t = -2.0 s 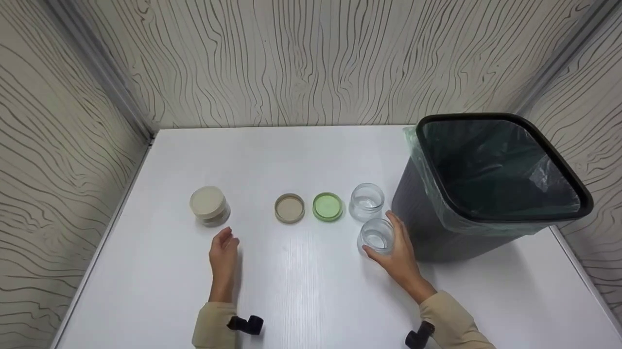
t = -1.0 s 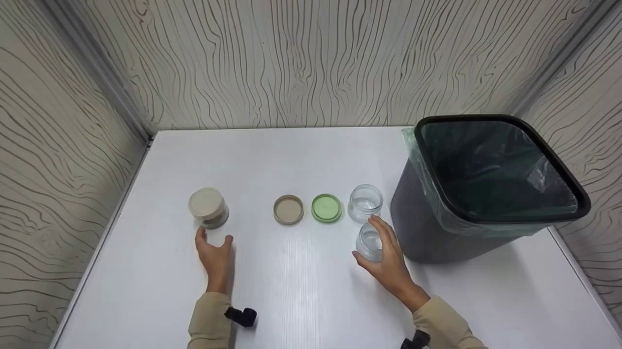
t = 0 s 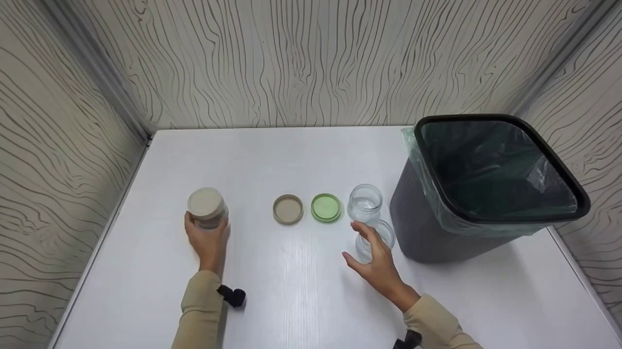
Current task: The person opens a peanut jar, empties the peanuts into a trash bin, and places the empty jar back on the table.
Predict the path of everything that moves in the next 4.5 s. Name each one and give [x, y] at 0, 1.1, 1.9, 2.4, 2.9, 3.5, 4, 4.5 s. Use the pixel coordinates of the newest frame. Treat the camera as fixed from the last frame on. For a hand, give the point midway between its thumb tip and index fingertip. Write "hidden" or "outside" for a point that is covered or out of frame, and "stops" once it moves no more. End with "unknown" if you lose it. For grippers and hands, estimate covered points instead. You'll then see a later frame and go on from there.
glass jar with peanuts: [210, 215] [209, 214] [210, 216] [210, 218] [213, 220] [225, 224] [232, 226] [242, 231]
beige jar lid: [205, 203] [204, 203] [205, 205] [206, 208] [210, 211] [223, 213] [231, 215] [242, 221]
left hand: [215, 223] [217, 216] [217, 221] [219, 223] [221, 226] [233, 229] [241, 230] [251, 236]
right hand: [356, 247] [351, 256] [353, 257] [353, 257] [351, 257] stops

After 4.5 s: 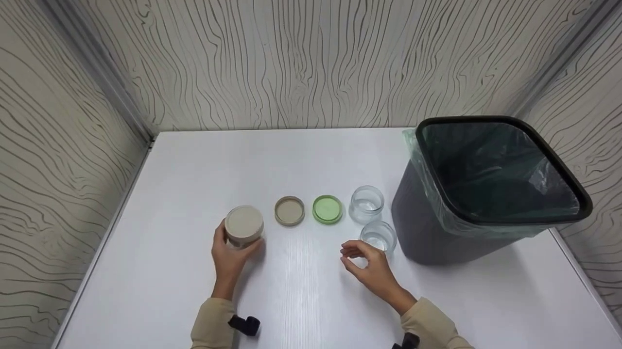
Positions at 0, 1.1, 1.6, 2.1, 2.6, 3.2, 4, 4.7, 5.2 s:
glass jar with peanuts: [244, 233] [267, 241] [279, 242] [289, 243] [297, 246] [310, 254] [317, 258] [317, 262] [318, 264]
beige jar lid: [244, 222] [269, 231] [283, 231] [293, 233] [304, 238] [321, 248] [330, 255] [331, 258] [332, 260]
left hand: [253, 237] [279, 245] [291, 245] [301, 245] [308, 250] [323, 259] [332, 264] [333, 268] [335, 271]
right hand: [349, 261] [346, 262] [345, 260] [345, 259] [343, 260] [337, 258] [334, 261] [333, 265] [333, 269]

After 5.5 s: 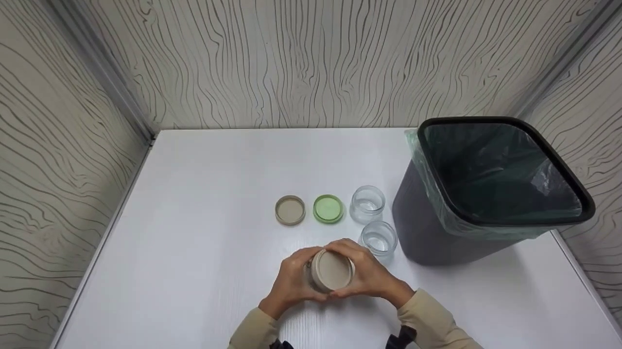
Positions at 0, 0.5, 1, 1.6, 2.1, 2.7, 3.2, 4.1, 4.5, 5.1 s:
glass jar with peanuts: [320, 271] [318, 268] [317, 262] [319, 243] [318, 240] [318, 242] [319, 237] [319, 242] stops
beige jar lid: [332, 269] [331, 266] [330, 259] [332, 239] [332, 235] [333, 239] [334, 232] [333, 239] stops
left hand: [336, 276] [334, 276] [334, 269] [335, 252] [334, 246] [336, 248] [335, 246] [334, 249] stops
right hand: [334, 275] [333, 274] [333, 267] [335, 247] [337, 243] [337, 247] [338, 241] [338, 247] stops

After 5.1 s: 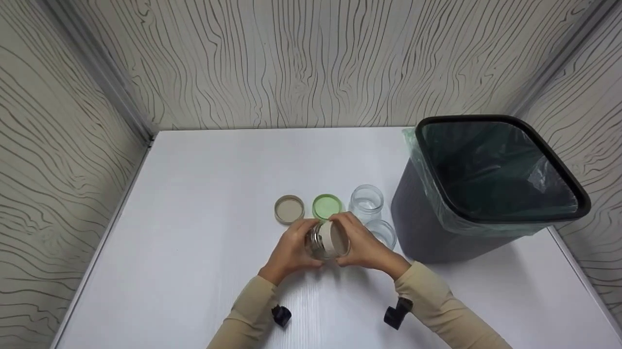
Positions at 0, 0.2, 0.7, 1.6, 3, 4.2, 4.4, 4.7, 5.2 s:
glass jar with peanuts: [316, 241] [315, 242] [313, 240] [302, 235] stops
left hand: [329, 249] [328, 250] [323, 249] [309, 244] stops

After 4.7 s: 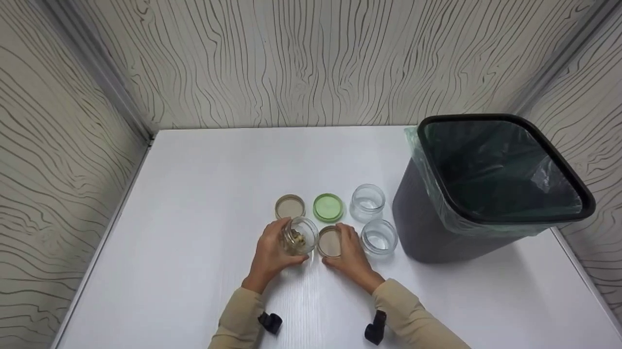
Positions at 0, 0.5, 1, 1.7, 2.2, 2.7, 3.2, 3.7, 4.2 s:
right hand: [338, 250] [337, 251] [338, 251] [348, 243] [362, 238] [398, 232] [441, 221] [515, 207] [579, 184]

